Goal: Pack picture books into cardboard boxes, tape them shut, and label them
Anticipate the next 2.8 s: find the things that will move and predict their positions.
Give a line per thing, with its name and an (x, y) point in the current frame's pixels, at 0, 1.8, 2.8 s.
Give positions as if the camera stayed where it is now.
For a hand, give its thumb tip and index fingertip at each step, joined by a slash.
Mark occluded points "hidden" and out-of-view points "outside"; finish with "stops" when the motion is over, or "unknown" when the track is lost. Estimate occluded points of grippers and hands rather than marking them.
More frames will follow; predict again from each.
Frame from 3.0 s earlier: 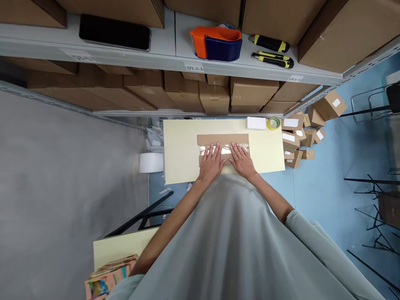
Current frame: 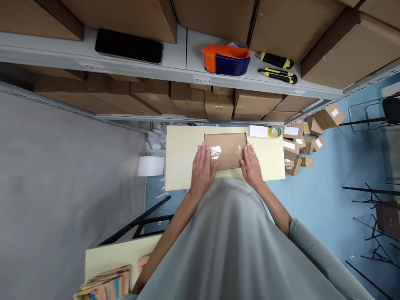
taped brown cardboard box: (226, 151) (243, 147) (224, 154)
right hand: (241, 160)/(244, 145) (256, 155)/(260, 143) (228, 165)/(228, 152)

